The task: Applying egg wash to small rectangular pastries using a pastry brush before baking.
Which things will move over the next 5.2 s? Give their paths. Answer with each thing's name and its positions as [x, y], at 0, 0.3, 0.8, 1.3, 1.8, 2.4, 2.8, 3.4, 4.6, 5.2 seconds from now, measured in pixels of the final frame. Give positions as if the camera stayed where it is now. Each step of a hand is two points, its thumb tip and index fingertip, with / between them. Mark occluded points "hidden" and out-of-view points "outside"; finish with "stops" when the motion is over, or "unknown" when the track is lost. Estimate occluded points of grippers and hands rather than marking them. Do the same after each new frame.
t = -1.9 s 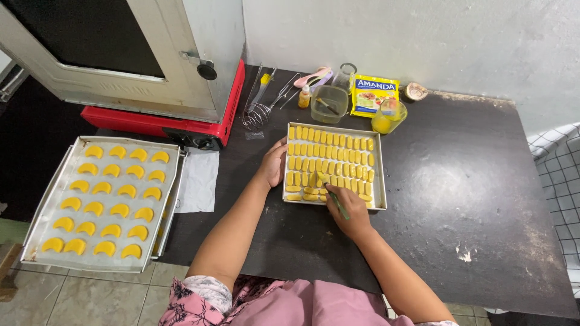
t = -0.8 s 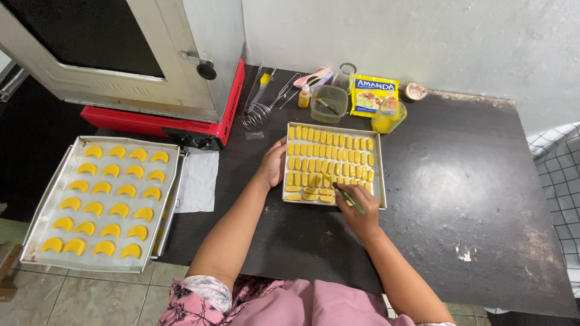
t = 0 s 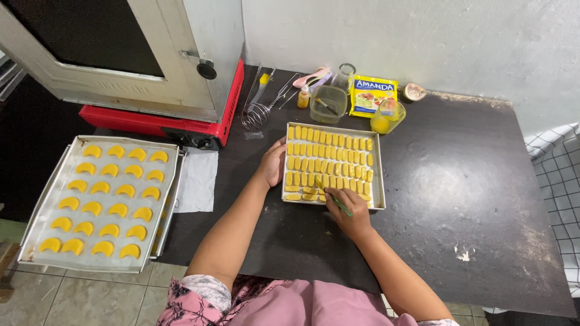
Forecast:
green-handled pastry brush: [334, 199] [339, 199] [334, 197] [336, 206] [389, 160] [400, 112] [403, 109] [405, 106] [358, 174] [344, 183]
right hand: [327, 196]/[329, 190] [331, 194]/[333, 191] [329, 195]/[331, 186] [332, 202]/[332, 198] [383, 158]/[390, 155] [403, 107]/[405, 109] [406, 105]/[408, 107] [407, 105]/[408, 103] [360, 174]/[358, 170] [341, 183]/[340, 177]

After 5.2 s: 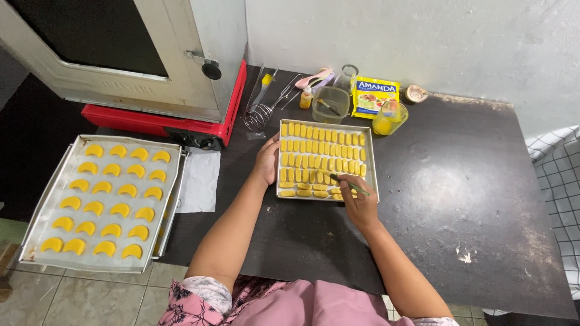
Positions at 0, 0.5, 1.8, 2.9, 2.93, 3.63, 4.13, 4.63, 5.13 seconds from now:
green-handled pastry brush: [344, 182] [342, 186] [341, 193] [341, 194] [342, 194] [345, 189] [335, 192] [341, 198] [335, 193]
right hand: [342, 182]/[341, 176] [341, 185]/[340, 183] [338, 190]/[338, 187] [340, 192]/[339, 188] [341, 191]/[340, 187] [339, 187]/[344, 182] [330, 191]/[332, 185] [336, 191]/[337, 190] [330, 191]/[331, 186]

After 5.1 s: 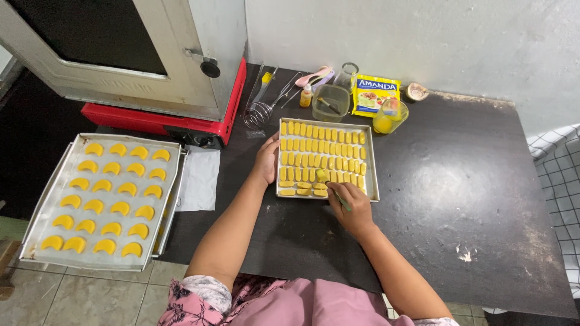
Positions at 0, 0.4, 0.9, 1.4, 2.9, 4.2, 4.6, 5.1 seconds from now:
green-handled pastry brush: [334, 192] [337, 198] [341, 191] [334, 195] [402, 109] [405, 105] [425, 119] [362, 182]
right hand: [330, 191]/[331, 185] [331, 193]/[332, 192] [335, 188]/[337, 182] [329, 191]/[329, 187] [401, 109]/[405, 110] [408, 106]/[410, 105] [429, 119]/[429, 117] [361, 181]/[362, 175]

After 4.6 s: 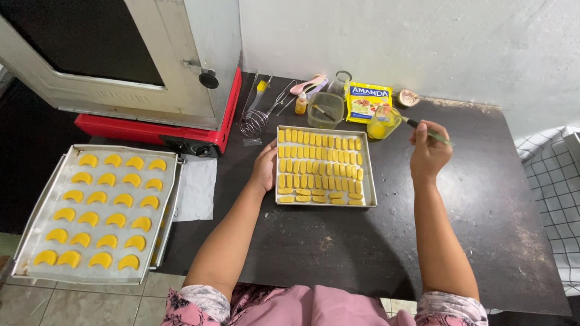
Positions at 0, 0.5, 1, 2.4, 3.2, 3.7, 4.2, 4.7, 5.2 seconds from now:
green-handled pastry brush: [417, 126] [358, 188] [343, 194] [343, 199] [341, 197] [343, 203] [355, 192] [341, 201] [344, 207]
right hand: [420, 126]/[420, 124] [357, 187]/[358, 181] [339, 193]/[340, 187] [338, 197]/[339, 193] [336, 196]/[337, 188] [339, 200]/[340, 198] [349, 192]/[352, 184] [338, 202]/[336, 193] [343, 207]/[340, 200]

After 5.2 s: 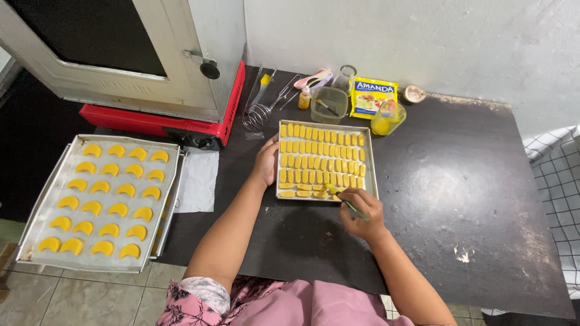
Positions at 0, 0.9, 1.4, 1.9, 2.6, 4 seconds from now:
green-handled pastry brush: [346, 202] [347, 198] [349, 190] [347, 200] [420, 128] [404, 108]
right hand: [345, 202]/[343, 195] [343, 194]/[344, 190] [344, 190]/[346, 180] [343, 197]/[344, 194] [415, 126]/[418, 125] [407, 111]/[408, 108]

